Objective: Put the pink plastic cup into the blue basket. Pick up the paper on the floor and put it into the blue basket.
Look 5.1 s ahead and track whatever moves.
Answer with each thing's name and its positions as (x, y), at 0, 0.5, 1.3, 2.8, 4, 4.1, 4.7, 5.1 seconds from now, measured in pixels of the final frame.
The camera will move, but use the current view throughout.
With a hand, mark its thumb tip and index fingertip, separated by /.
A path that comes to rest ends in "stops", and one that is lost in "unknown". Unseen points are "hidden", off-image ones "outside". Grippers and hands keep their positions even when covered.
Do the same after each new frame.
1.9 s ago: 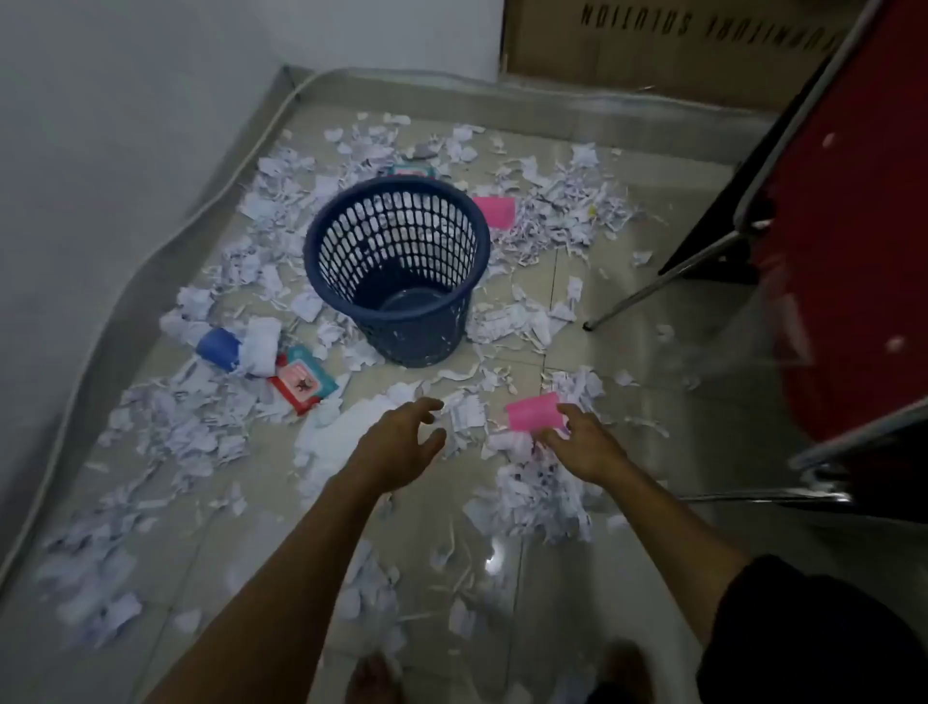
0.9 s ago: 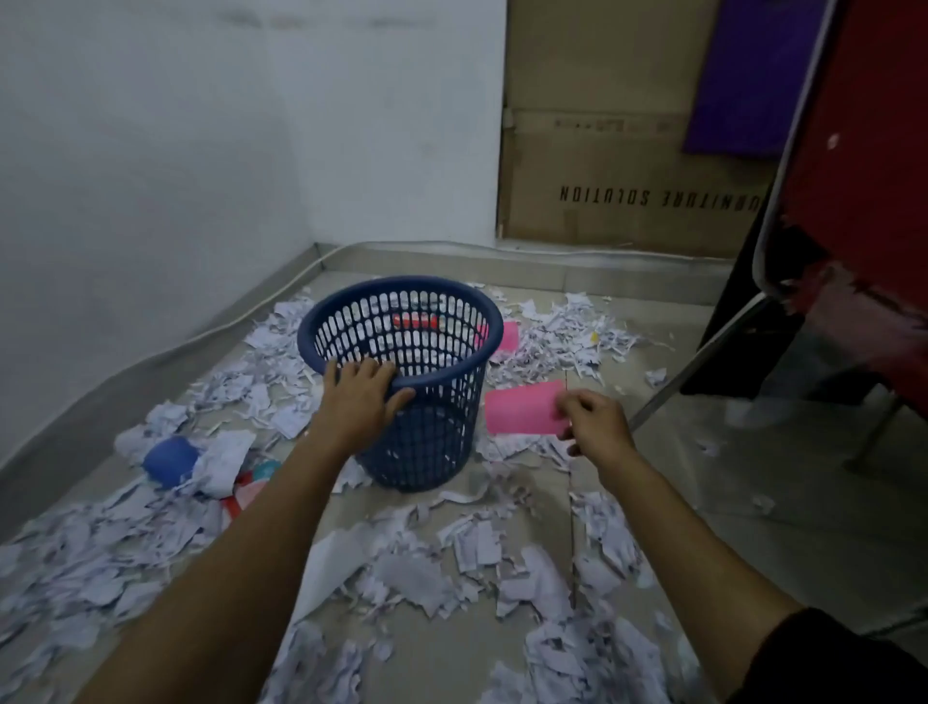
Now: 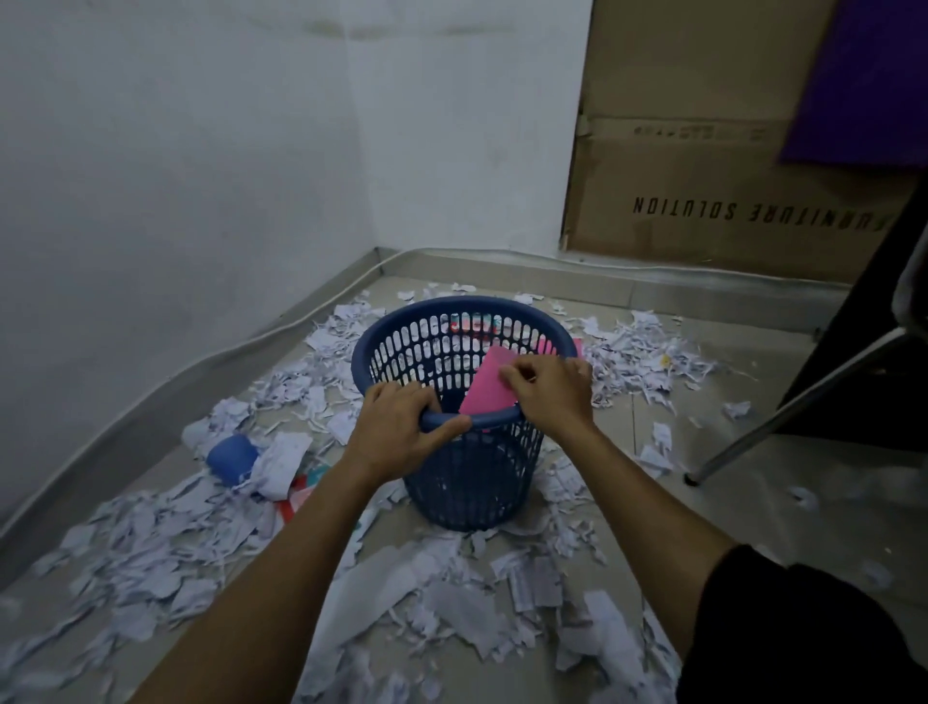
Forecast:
pink plastic cup: (492, 383) (444, 443) stops
blue plastic basket: (467, 409) (465, 406) (455, 390) (472, 404) (454, 387) (455, 388) (460, 387) (452, 382)
red and teal wipes packet: (302, 491) (302, 491) (315, 509) (407, 351) (448, 473) stops
white tissue sheet: (374, 584) (374, 584) (374, 584) (374, 584) (374, 584) (374, 584) (371, 584) (410, 506)
left hand: (465, 415)/(426, 424) (452, 411)/(417, 418) (308, 492)/(291, 484) (373, 351)/(375, 367) (412, 396)/(393, 400) (412, 394)/(392, 399) (410, 395)/(391, 398) (408, 398)/(386, 403)
right hand: (507, 359)/(506, 376) (497, 366)/(510, 405) (370, 395)/(403, 415) (474, 398)/(491, 407) (419, 530)/(433, 519) (409, 553)/(421, 540) (414, 562)/(418, 565) (435, 516)/(435, 525)

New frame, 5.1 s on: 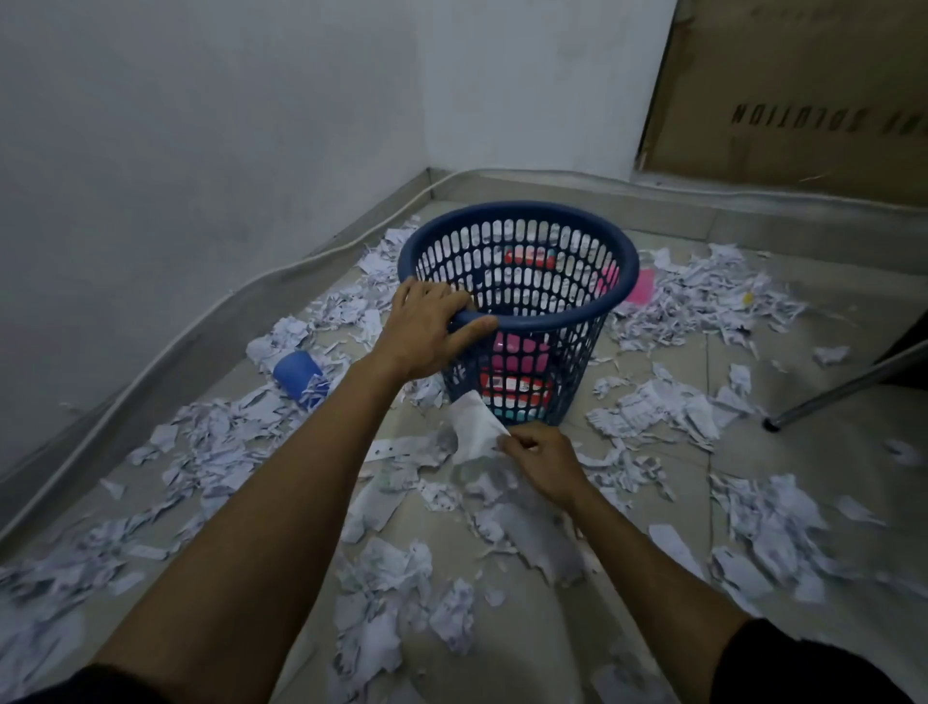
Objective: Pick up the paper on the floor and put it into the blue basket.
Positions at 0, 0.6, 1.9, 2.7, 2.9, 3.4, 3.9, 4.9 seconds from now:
blue plastic basket: (518, 309) (515, 327) (509, 331) (511, 327) (509, 326) (512, 330) (502, 338) (542, 348)
white tissue sheet: (477, 430) (561, 292) hidden hidden hidden hidden hidden hidden
torn white paper piece: (534, 534) (534, 534) (534, 534) (571, 517) (593, 467) (647, 252) (500, 234) hidden
left hand: (488, 315)/(461, 322) (512, 321)/(473, 336) (556, 330)/(508, 354) (552, 331)/(507, 351) (547, 325)/(499, 349) (549, 333)/(495, 358) (542, 346)/(492, 365) (626, 359)/(561, 372)
right hand: (502, 441)/(501, 450) (621, 264)/(609, 274) (591, 465)/(603, 437) (586, 502)/(592, 500) (610, 459)/(618, 461) (659, 245)/(665, 253) (518, 215)/(534, 212) (654, 468)/(660, 456)

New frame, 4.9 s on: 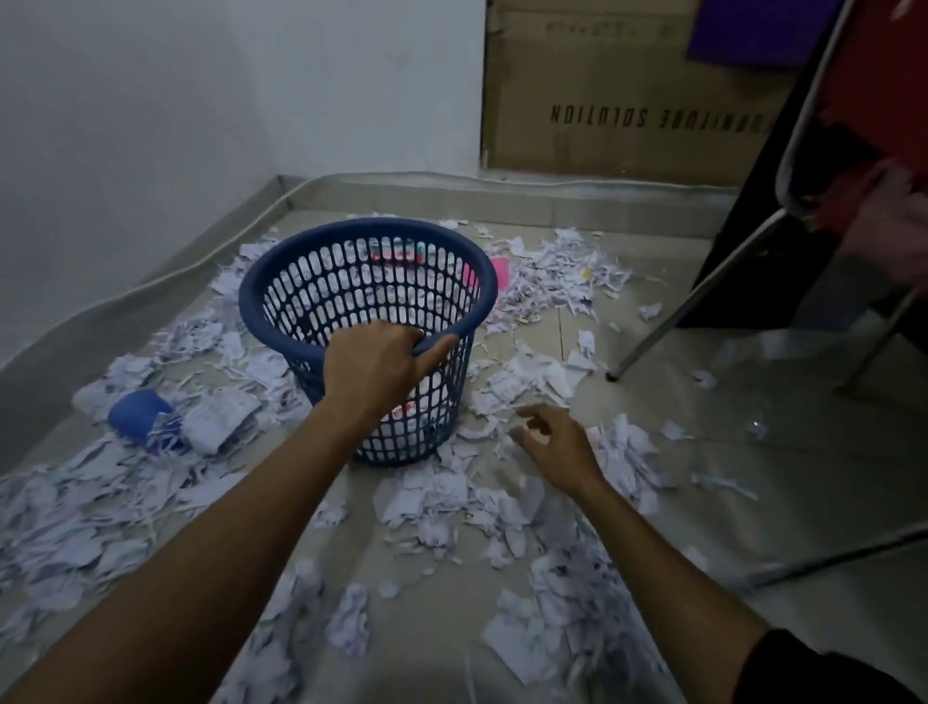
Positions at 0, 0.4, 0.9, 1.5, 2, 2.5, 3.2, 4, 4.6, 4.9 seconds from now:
blue plastic basket: (378, 337) (375, 335) (375, 337) (378, 346) (379, 347) (399, 351) stops
handful of shredded paper: (580, 602) (580, 602) (572, 511) (455, 158) hidden hidden hidden hidden hidden hidden
handful of paper scraps: (508, 520) (508, 520) (508, 520) (508, 520) (508, 520) (508, 520) (508, 520) (587, 454) (455, 268) hidden
left hand: (451, 334)/(406, 357) (450, 333)/(399, 355) (447, 337)/(398, 359) (458, 345)/(403, 371) (458, 343)/(405, 369) (484, 345)/(431, 371) (479, 345)/(425, 373) (479, 348)/(427, 370) (487, 350)/(422, 382) (483, 344)/(424, 378)
right hand: (509, 428)/(515, 416) (526, 567)/(550, 524) (555, 474)/(576, 464) (453, 113)/(469, 123) (420, 238)/(423, 253) (570, 540)/(606, 498) (514, 547)/(555, 486) (569, 410)/(589, 432) (454, 229)/(457, 245) (467, 235)/(463, 245)

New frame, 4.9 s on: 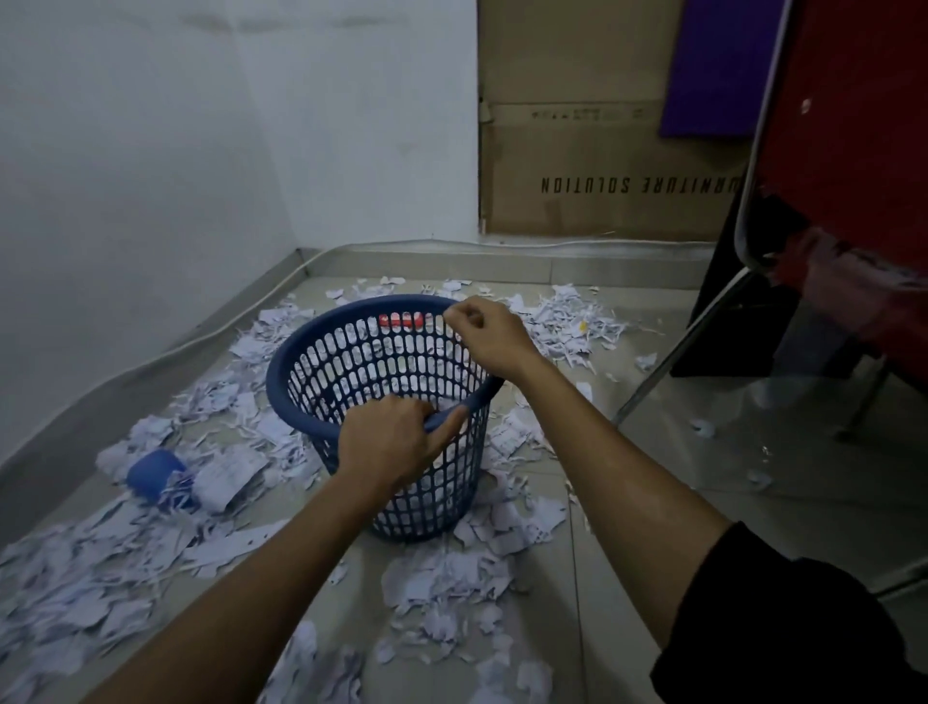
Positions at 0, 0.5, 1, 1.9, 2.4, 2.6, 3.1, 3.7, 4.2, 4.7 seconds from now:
blue plastic basket: (392, 414) (412, 404) (423, 393) (413, 402) (412, 409) (415, 410) (422, 405) stops
clump of torn paper: (622, 517) (622, 517) (604, 493) (592, 343) (477, 352) hidden hidden hidden hidden hidden
small white paper scraps: (694, 629) (694, 629) (694, 629) (694, 629) hidden hidden hidden hidden (660, 562) (586, 382)
left hand: (465, 404)/(414, 436) (507, 388)/(469, 410) (508, 390)/(466, 414) (502, 392)/(464, 412) (502, 399)/(462, 418) (502, 399)/(463, 420) stops
right hand: (450, 307)/(448, 315) (581, 450)/(594, 436) (577, 519)/(598, 496) (549, 341)/(564, 338) (469, 282)/(468, 303) (537, 308)/(529, 324) (636, 536)/(684, 533) (602, 557)/(624, 545) (643, 517)/(641, 559) (596, 332)/(579, 370)

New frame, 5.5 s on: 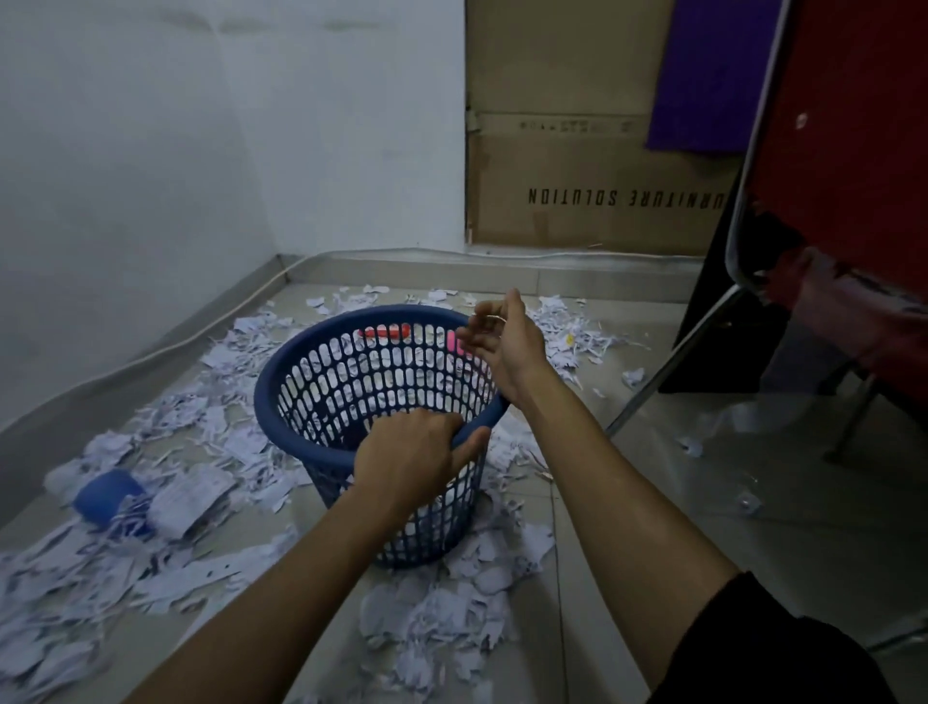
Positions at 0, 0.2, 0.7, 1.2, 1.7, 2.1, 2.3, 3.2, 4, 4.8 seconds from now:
blue plastic basket: (392, 428) (395, 428) (404, 414) (424, 405) (408, 409) (397, 421) (399, 427) (480, 440) (506, 440) (523, 440)
paper strip and scraps: (722, 560) (722, 560) (686, 527) (658, 502) (635, 512) (561, 350) (493, 366) hidden hidden hidden
small white paper bits: hidden hidden hidden hidden hidden hidden hidden hidden outside (797, 676)
left hand: (486, 424)/(444, 446) (504, 411)/(470, 430) (516, 404)/(480, 419) (514, 407)/(477, 424) (516, 404)/(479, 417) (513, 407)/(476, 417) (516, 414)/(477, 422) (610, 441)/(568, 442) (631, 447)/(578, 448) (629, 449)/(577, 451)
right hand: (512, 292)/(475, 315) (594, 344)/(564, 362) (663, 503)/(712, 511) (638, 504)/(661, 513) (629, 494)/(635, 519) (550, 305)/(555, 344) (492, 307)/(478, 346) (681, 425)/(644, 431) outside (791, 685)/(797, 682)

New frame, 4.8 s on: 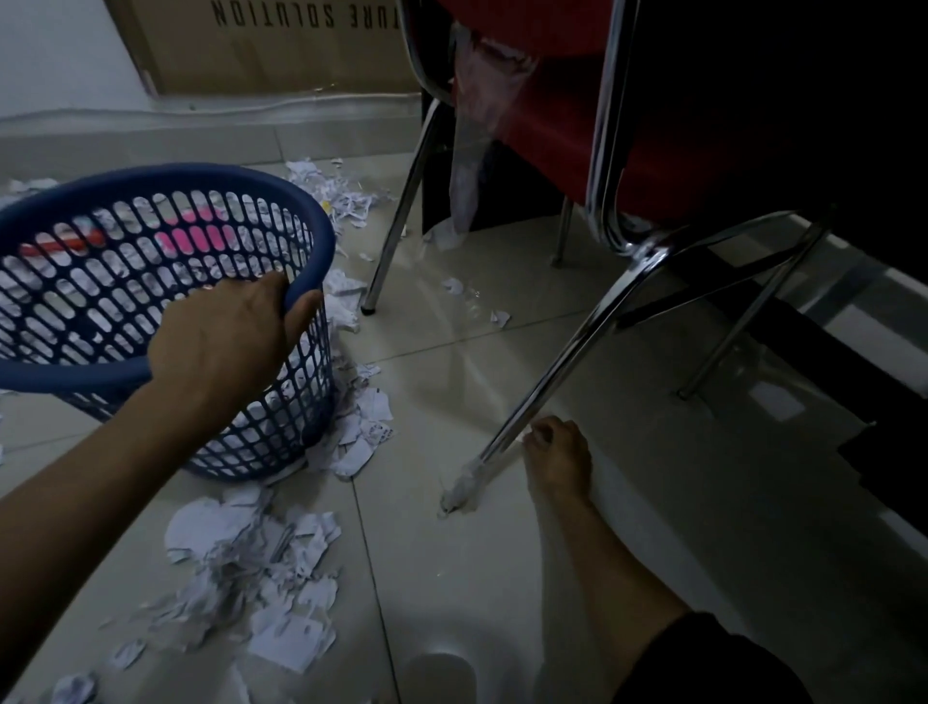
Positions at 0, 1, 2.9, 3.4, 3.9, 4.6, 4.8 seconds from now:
blue plastic basket: (181, 315) (140, 323) (144, 249) (163, 241) (151, 235) (122, 278) (99, 300)
small white paper bits: (534, 433) (542, 448) hidden hidden (423, 295) (251, 123) (200, 244)
left hand: (318, 290)/(270, 311) (294, 291)/(247, 308) (277, 233)/(239, 262) (279, 231)/(241, 259) (280, 225)/(241, 251) (262, 240)/(226, 255) (238, 259)/(200, 266)
right hand: (529, 441)/(533, 436) (540, 445)/(535, 464) unknown

